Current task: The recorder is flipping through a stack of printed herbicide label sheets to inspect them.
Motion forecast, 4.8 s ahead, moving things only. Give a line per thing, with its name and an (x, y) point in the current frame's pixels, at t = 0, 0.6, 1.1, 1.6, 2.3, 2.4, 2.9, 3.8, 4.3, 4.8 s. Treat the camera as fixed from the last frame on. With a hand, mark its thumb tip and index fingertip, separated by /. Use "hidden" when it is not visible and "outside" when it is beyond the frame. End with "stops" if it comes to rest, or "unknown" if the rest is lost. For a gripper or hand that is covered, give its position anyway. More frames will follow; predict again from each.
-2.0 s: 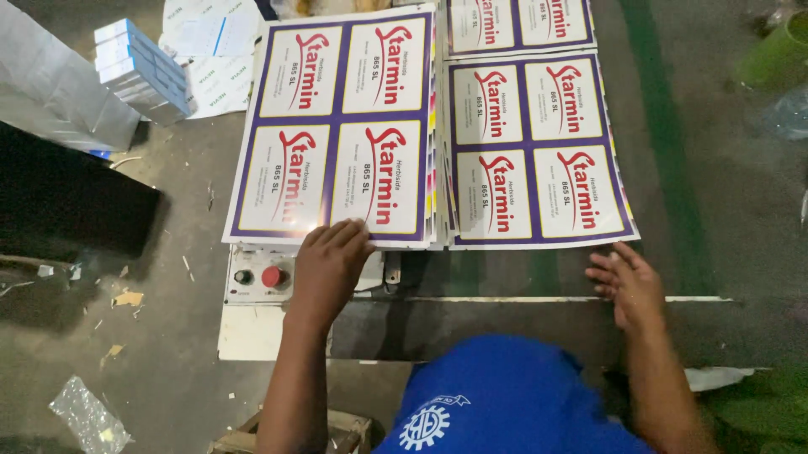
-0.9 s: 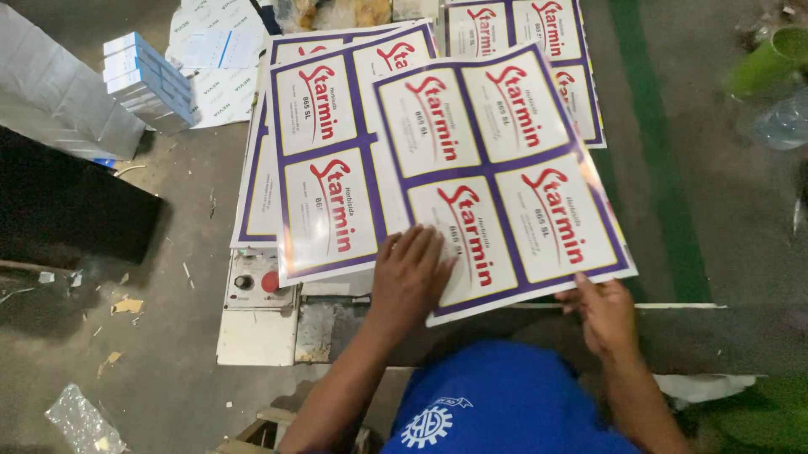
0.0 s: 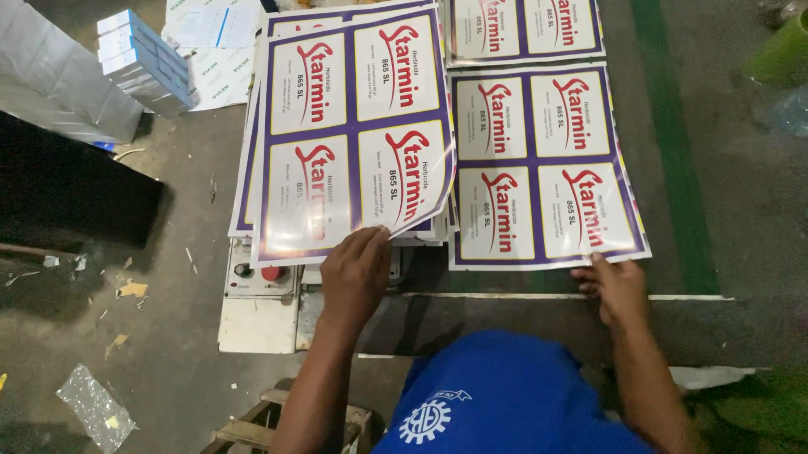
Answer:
Starmin label sheet: (532, 161) (537, 97) (537, 97) (537, 97) hidden hidden hidden hidden hidden hidden
Starmin label sheet: (352, 129) (391, 153) (464, 176) (558, 204) (540, 161) (525, 19) stops
Starmin label sheet: hidden (335, 111) (335, 111) (335, 111) (342, 122) (341, 121) (326, 115) (444, 141) (544, 177) (528, 124)
Starmin label sheet: hidden hidden hidden hidden hidden hidden (388, 198) (388, 198) (340, 138) (329, 142)
left hand: (388, 242)/(384, 231) (467, 262)/(464, 247) (456, 262)/(444, 237) (404, 245)/(393, 222) (370, 212)/(361, 213) (351, 200)/(347, 202) (330, 181)/(324, 191) (491, 275)/(486, 248) (402, 266)/(373, 228) (374, 252)/(374, 236)
right hand: (596, 255)/(594, 251) (528, 266)/(519, 249) (572, 269)/(567, 266) (635, 307)/(631, 300) (599, 254)/(597, 247) (599, 261)/(600, 251) (565, 271)/(562, 254) (550, 248)/(544, 238) (633, 269)/(629, 262) (602, 203)/(598, 197)

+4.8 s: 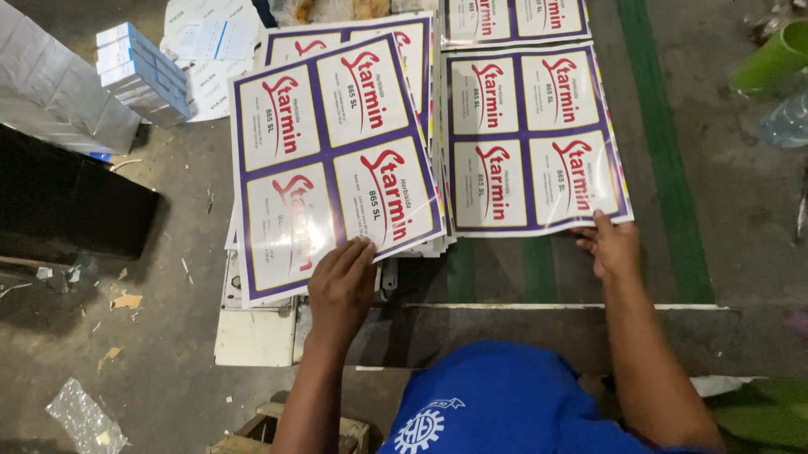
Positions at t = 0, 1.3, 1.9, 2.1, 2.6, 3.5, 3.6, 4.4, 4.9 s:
Starmin label sheet: (524, 135) (516, 36) hidden hidden hidden hidden hidden hidden hidden
Starmin label sheet: (327, 154) (542, 196) (525, 170) (532, 65) (532, 65) (532, 65) (532, 65) (532, 65) hidden
Starmin label sheet: (316, 43) (316, 43) (337, 134) (334, 134) (424, 178) (541, 218) (539, 215) (530, 139) (530, 139)
Starmin label sheet: hidden hidden hidden hidden (311, 128) (341, 127) (341, 128) (325, 112) (416, 163)
left hand: (371, 261)/(371, 245) (404, 264)/(386, 234) (380, 246)/(375, 238) (385, 250)/(380, 243) (524, 309)/(519, 290) (387, 248)/(384, 236) (385, 242)/(380, 235) (343, 202)/(337, 199) (504, 299)/(503, 277)
right hand: (597, 212)/(593, 206) (615, 292)/(616, 285) (586, 250)/(583, 247) (585, 254)/(579, 250) (535, 284)/(525, 273) (631, 319)/(629, 313) (625, 313)/(622, 307) (588, 279)/(589, 264) (516, 277)/(502, 269)

